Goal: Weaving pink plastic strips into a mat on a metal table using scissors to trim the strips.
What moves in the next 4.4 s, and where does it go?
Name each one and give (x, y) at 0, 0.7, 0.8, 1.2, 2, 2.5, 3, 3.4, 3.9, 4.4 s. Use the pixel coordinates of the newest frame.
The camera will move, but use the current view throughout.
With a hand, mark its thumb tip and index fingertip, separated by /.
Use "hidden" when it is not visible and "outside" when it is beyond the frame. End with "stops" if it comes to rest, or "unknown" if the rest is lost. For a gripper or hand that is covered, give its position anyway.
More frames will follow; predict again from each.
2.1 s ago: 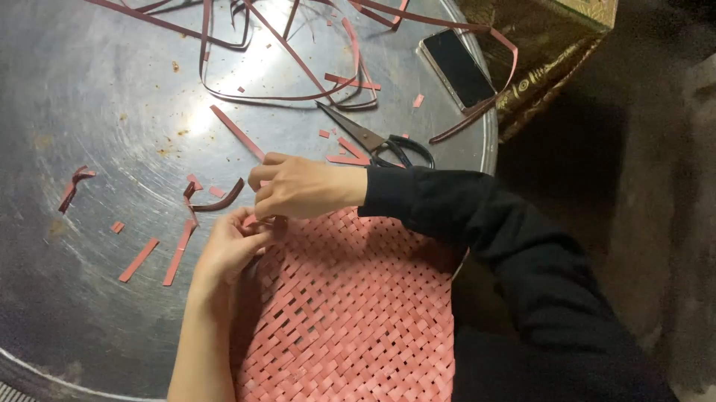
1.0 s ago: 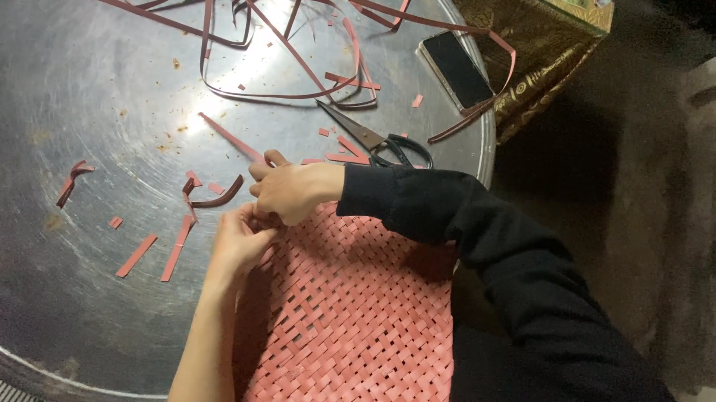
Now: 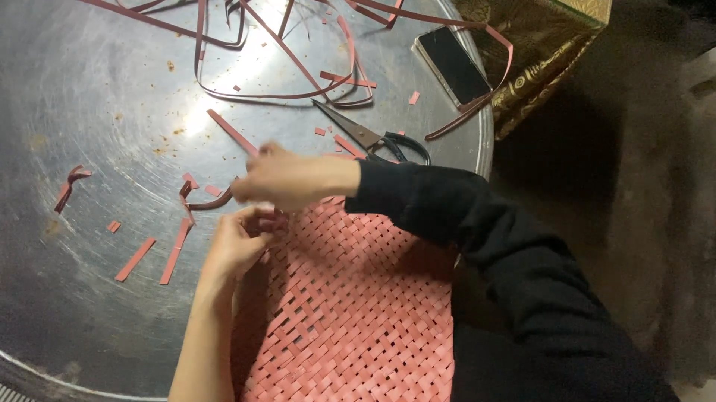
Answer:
pink woven mat: (349, 305) (350, 305) (350, 305) (350, 305) (352, 302) (358, 299) (360, 295) (358, 295) (363, 293) (363, 291)
long pink strip offcut: (235, 134) (236, 134) (233, 137) (234, 135) (252, 142) (249, 139) (251, 137) (259, 129) (282, 128) (266, 138)
left hand: (289, 236)/(282, 215) (290, 238)/(280, 216) (289, 239)/(281, 223) (293, 237)/(284, 210) (287, 208)/(287, 217) (295, 213)/(288, 213) (288, 200)/(285, 196) (289, 202)/(280, 200) (288, 197)/(289, 200) (291, 200)/(291, 194)
right hand: (266, 192)/(249, 203) (281, 201)/(275, 206) (283, 202)/(274, 207) (254, 198)/(244, 190) (298, 196)/(298, 193) (305, 196)/(298, 196) (299, 191)/(292, 190) (289, 189)/(293, 187) (307, 192)/(297, 191) (389, 155)/(397, 146)

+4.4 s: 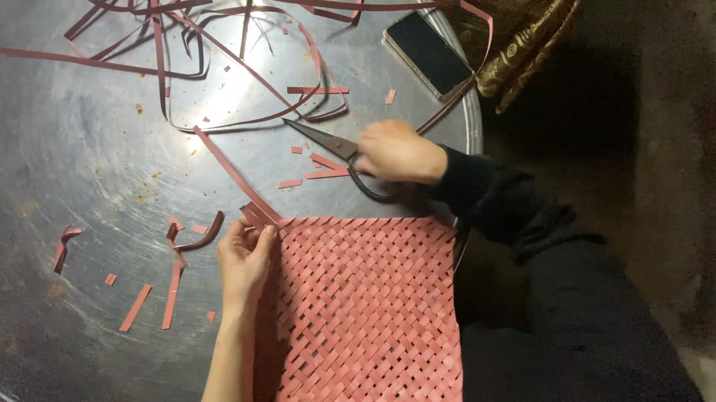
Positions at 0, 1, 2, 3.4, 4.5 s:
black-handled scissors: (349, 151) (357, 182) (347, 189) (341, 181) (316, 162)
long pink strip offcut: (234, 173) (228, 175) (231, 179) (231, 182) (142, 190)
left hand: (271, 230)/(270, 224) (262, 249)/(275, 235) (272, 236)/(271, 228) stops
right hand: (364, 167)/(371, 156) (357, 204)/(391, 179) (346, 210)/(381, 183) (363, 187)/(368, 161) (282, 219)/(284, 221)

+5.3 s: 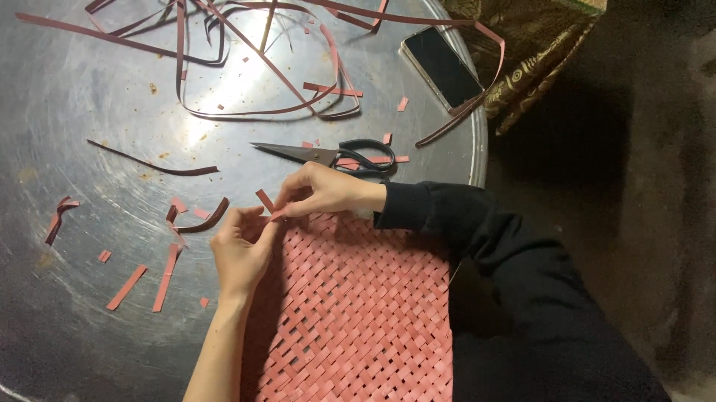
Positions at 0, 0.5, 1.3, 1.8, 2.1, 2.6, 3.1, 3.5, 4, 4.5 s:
left hand: (278, 223)/(265, 209) (277, 220)/(276, 212) (278, 219)/(275, 215) (278, 216)/(275, 213) (277, 216)/(276, 210) (276, 216)/(273, 208) (283, 225)/(272, 207) (284, 224)/(271, 211) (283, 225)/(273, 215) (284, 227)/(278, 220)
right hand: (278, 219)/(271, 216) (286, 214)/(275, 213) (289, 203)/(291, 208) (300, 203)/(292, 206) (290, 206)/(280, 211) (280, 207)/(275, 216) (277, 210)/(274, 212) (278, 213)/(272, 210) (281, 210)/(277, 211) (276, 208)/(280, 213)

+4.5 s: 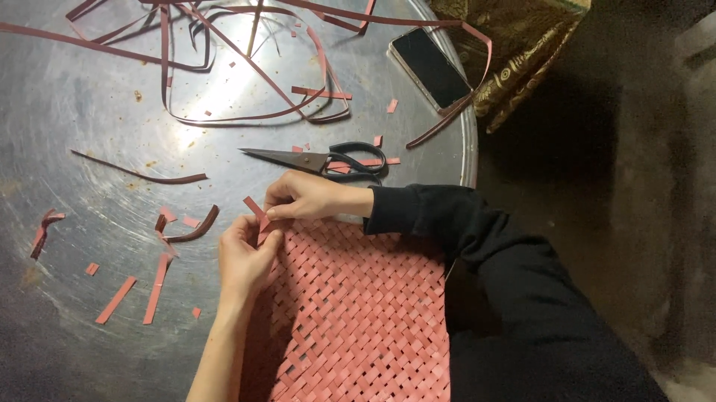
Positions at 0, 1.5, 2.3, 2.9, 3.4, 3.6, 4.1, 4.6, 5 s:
left hand: (275, 234)/(269, 227) (279, 233)/(274, 221) (271, 222)/(276, 221) (276, 224)/(281, 222) (277, 221)/(286, 220) (273, 222)/(281, 227) (278, 224)/(283, 229) (279, 230)/(278, 226) (273, 231)/(272, 226)
right hand: (267, 216)/(271, 220) (274, 222)/(283, 224) (298, 224)/(284, 226) (313, 232)/(290, 237) (321, 245)/(286, 228) (325, 244)/(290, 228) (282, 216)/(284, 214) (286, 221)/(285, 217) (280, 221)/(270, 221)

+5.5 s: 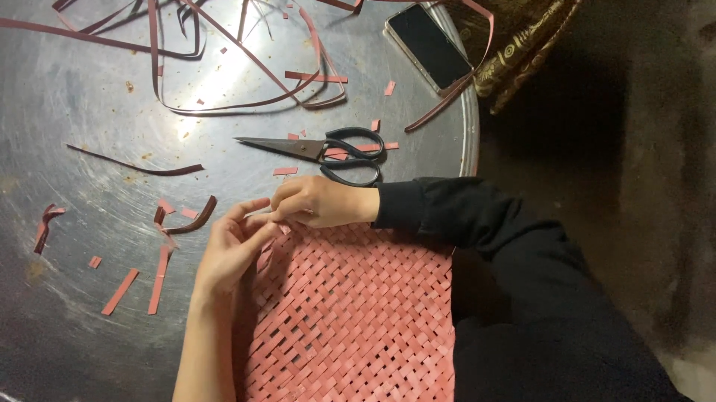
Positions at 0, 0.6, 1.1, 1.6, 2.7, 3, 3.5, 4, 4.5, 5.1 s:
left hand: (277, 228)/(270, 200) (289, 226)/(266, 203) (271, 216)/(281, 210) (272, 216)/(280, 206) (268, 217)/(279, 213) (267, 216)/(280, 217) (265, 218)/(271, 209) (267, 228)/(263, 219) (286, 238)/(275, 227) (292, 241)/(284, 238)
right hand: (286, 214)/(276, 222) (272, 215)/(274, 214) (272, 216)/(264, 218) (283, 223)/(269, 231) (278, 219)/(273, 224) (280, 215)/(279, 221) (276, 217)/(268, 217) (285, 212)/(272, 220) stops

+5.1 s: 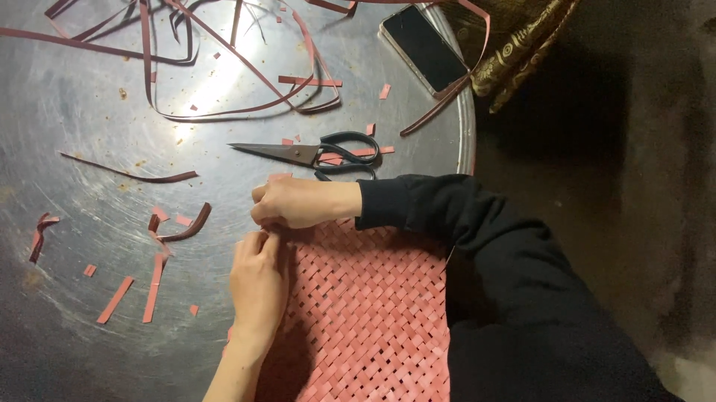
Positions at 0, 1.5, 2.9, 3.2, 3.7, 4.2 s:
left hand: (288, 248)/(280, 245) (281, 247)/(267, 258) (284, 246)/(275, 244) (285, 249)/(273, 246) (301, 252)/(271, 265) (263, 235)/(271, 222)
right hand: (280, 216)/(266, 227) (271, 224)/(265, 227) (271, 245)/(256, 239) (267, 239)/(255, 232) (267, 230)/(260, 229) (276, 220)/(271, 222)

